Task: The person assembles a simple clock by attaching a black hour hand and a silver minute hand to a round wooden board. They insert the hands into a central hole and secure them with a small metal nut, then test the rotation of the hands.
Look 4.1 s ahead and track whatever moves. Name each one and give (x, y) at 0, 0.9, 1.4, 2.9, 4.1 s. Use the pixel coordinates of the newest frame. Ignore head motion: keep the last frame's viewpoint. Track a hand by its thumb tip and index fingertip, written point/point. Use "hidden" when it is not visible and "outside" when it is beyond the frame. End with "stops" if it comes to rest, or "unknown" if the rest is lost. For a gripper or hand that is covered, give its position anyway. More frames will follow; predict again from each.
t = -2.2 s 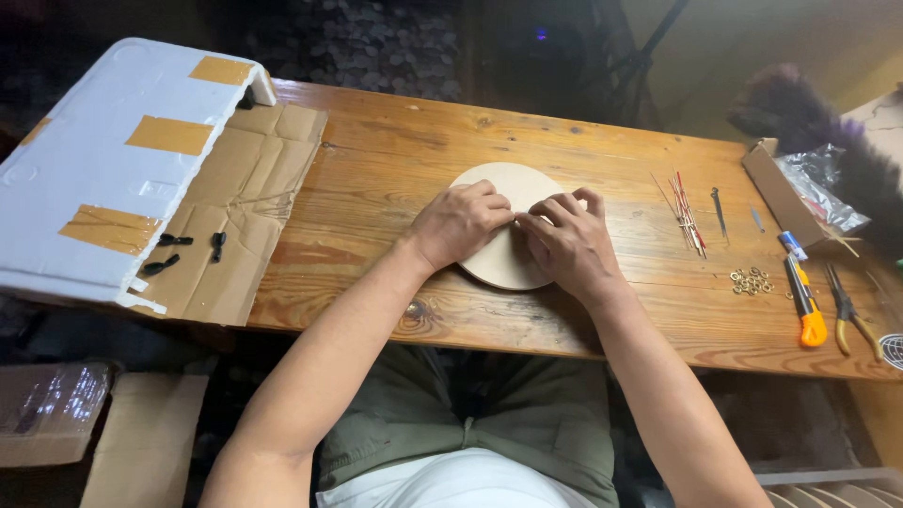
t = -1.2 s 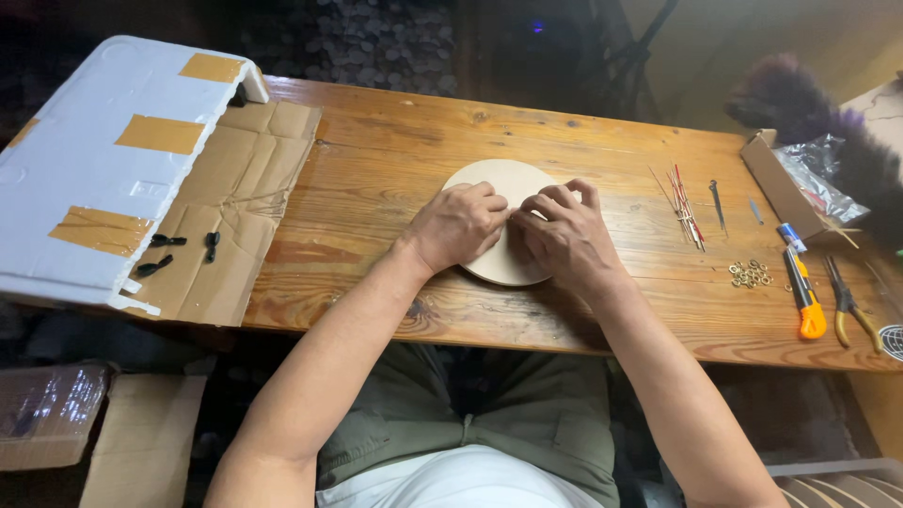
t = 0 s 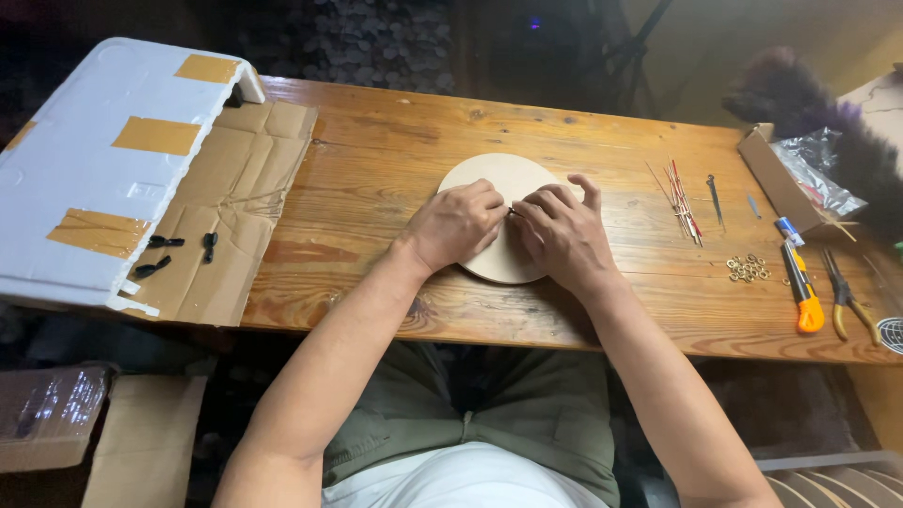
right hand: (525, 219)/(517, 207) (521, 219)/(517, 213) (525, 223)/(517, 216) (533, 225)/(539, 220) (531, 222)/(532, 226)

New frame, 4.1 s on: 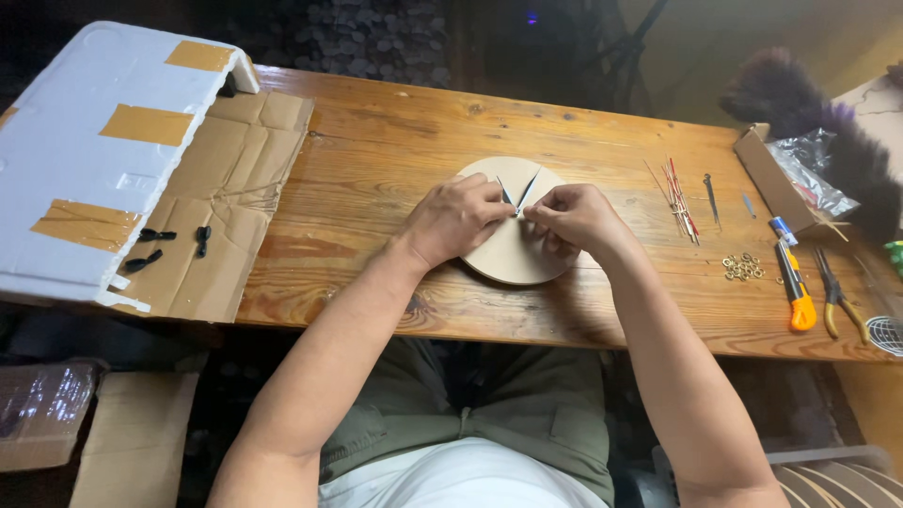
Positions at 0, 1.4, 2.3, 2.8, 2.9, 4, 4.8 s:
round wooden clock board: (512, 220) (512, 220) (531, 176) (543, 162) (539, 168) (527, 193) (521, 232)
long minute hand: (529, 189) (528, 186) (552, 153) (567, 145) (563, 151) (555, 179) (552, 224)
short black hour hand: (505, 193) (505, 193) (528, 152) (545, 145) (542, 149) (537, 172) (536, 212)
left hand: (501, 218)/(496, 222) (504, 219)/(501, 222) (441, 145)/(458, 131) (480, 177)/(491, 151) (488, 183)/(497, 165) (458, 208)/(496, 194) (460, 267)/(482, 220)
right hand: (531, 218)/(532, 222) (521, 214)/(529, 219) (593, 167)/(594, 174) (608, 159)/(614, 172) (604, 163)/(611, 177) (583, 203)/(596, 202) (575, 257)/(593, 252)

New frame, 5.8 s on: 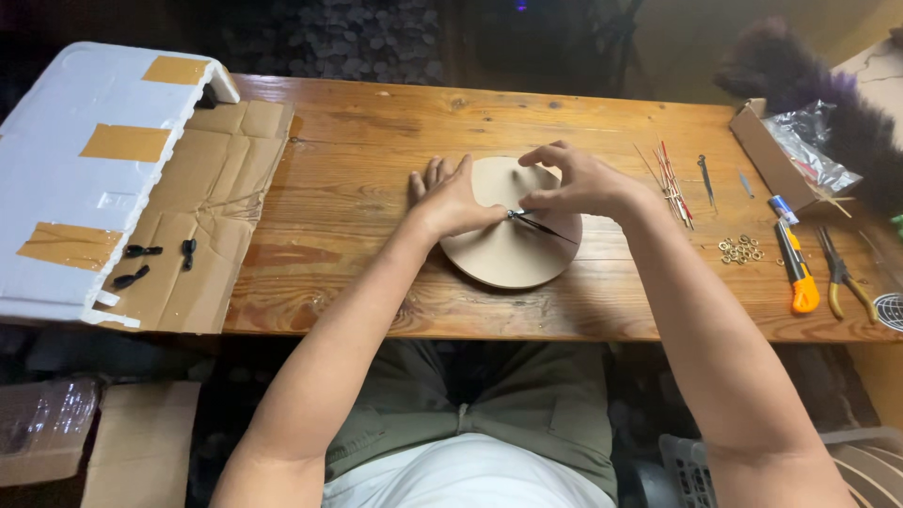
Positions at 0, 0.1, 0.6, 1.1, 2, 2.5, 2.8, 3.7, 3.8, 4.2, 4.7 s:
left hand: (507, 215)/(465, 157) (508, 215)/(468, 160) (514, 211)/(469, 159) (520, 209)/(469, 160) (521, 211)/(468, 159) (517, 212)/(468, 159) (517, 212)/(469, 159) (488, 211)/(463, 161) (493, 224)/(460, 165) (499, 289)/(471, 190) (497, 290)/(469, 192)
right hand: (520, 206)/(523, 166) (518, 208)/(520, 168) (514, 212)/(521, 165) (515, 210)/(518, 164) (514, 214)/(519, 163) (517, 212)/(518, 164) (514, 214)/(518, 163) (540, 201)/(551, 162) (538, 242)/(564, 171) (542, 251)/(563, 186) (549, 236)/(564, 187)

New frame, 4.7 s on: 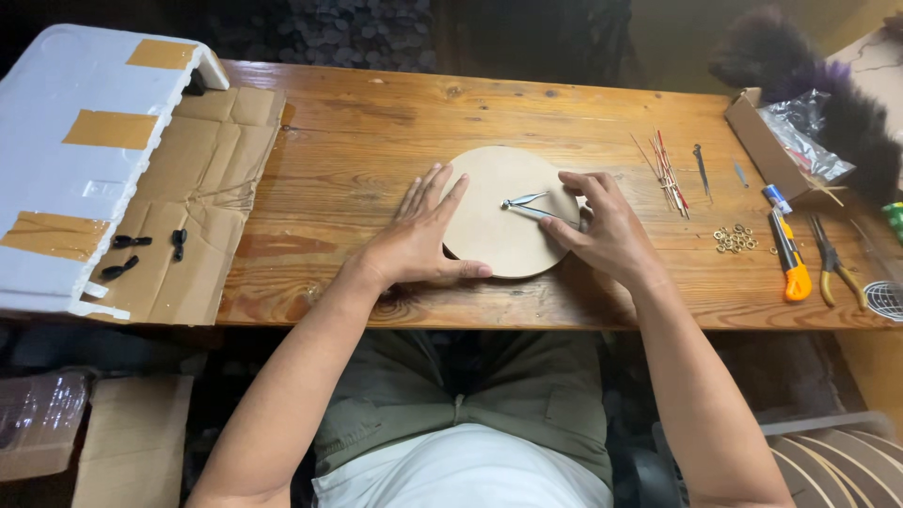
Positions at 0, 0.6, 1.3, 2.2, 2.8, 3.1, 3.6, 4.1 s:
round wooden clock board: (508, 212) (508, 212) (505, 208) (499, 202) (491, 211) stops
long minute hand: (535, 210) (534, 198) (532, 187) (533, 188) (524, 201) (522, 203) (515, 203) (512, 204)
left hand: (494, 280)/(466, 181) (494, 281)/(466, 183) (484, 279)/(457, 165) (452, 244)/(447, 162) (439, 266)/(445, 198) (456, 264)/(448, 202) (481, 232)/(482, 215) (477, 230)/(481, 218)
right hand: (546, 225)/(561, 176) (557, 197)/(570, 167) (577, 197)/(577, 178) (586, 200)/(585, 193) (564, 224)/(567, 214) (567, 227)/(568, 218) (520, 232)/(503, 217) (521, 233)/(497, 214)

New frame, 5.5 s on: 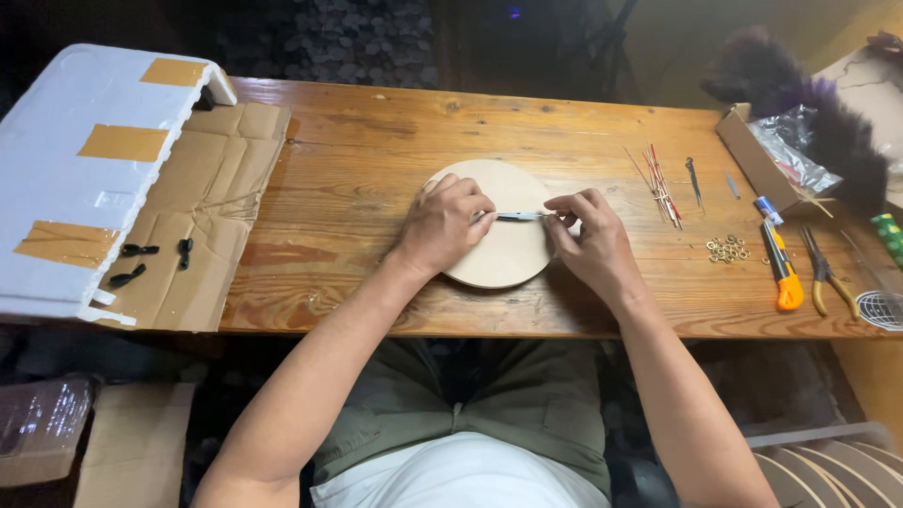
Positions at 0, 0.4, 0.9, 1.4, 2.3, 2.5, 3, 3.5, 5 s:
long minute hand: (519, 214) (518, 214) (518, 214) (518, 214) (515, 203) stops
short black hour hand: (511, 219) (511, 219) (511, 219) (511, 219) (505, 208) stops
left hand: (492, 219)/(489, 216) (491, 217)/(489, 215) (492, 217)/(489, 216) (496, 223)/(496, 213) (416, 185)/(411, 182) stops
right hand: (551, 221)/(547, 206) (543, 223)/(541, 211) (544, 224)/(541, 212) (544, 222)/(542, 210) (571, 216)/(564, 182) (573, 216)/(571, 178) (568, 206)/(564, 177) (571, 204)/(564, 180) (569, 212)/(563, 189)

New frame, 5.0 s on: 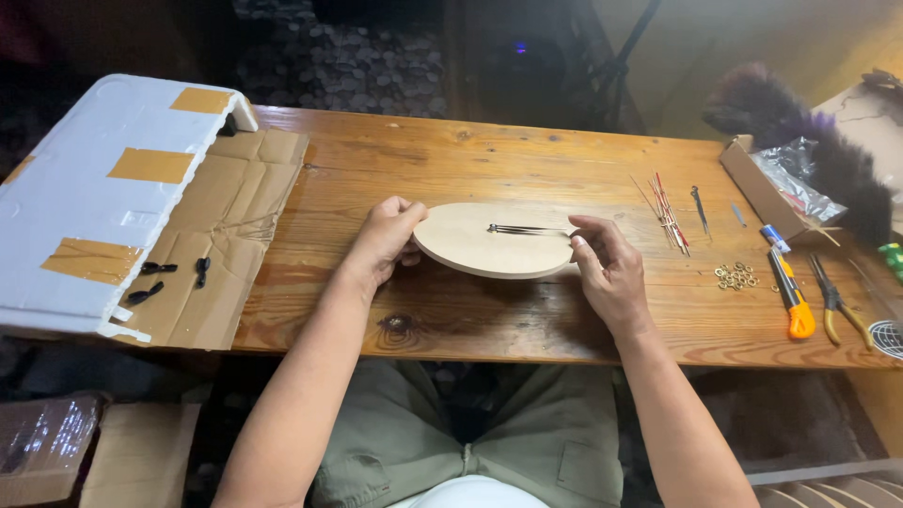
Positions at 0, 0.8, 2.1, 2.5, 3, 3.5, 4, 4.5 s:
round wooden clock board: (494, 240) (488, 233) (479, 223) (477, 224) (476, 223) (476, 223) (481, 240) (491, 244)
long minute hand: (525, 227) (521, 230) hidden hidden hidden hidden (512, 241) (524, 237)
left hand: (430, 213)/(425, 215) (435, 206)/(425, 194) (453, 198)/(447, 192) (452, 198)/(446, 199) (451, 197)/(446, 198) (453, 197)/(448, 198) (424, 199)/(430, 195) (433, 214)/(449, 208)
right hand: (580, 238)/(574, 216) (564, 250)/(577, 208) (496, 234)/(542, 152) (495, 234)/(542, 151) (496, 232)/(540, 151) (495, 233)/(537, 153) (542, 205)/(535, 194) (536, 217)/(525, 208)

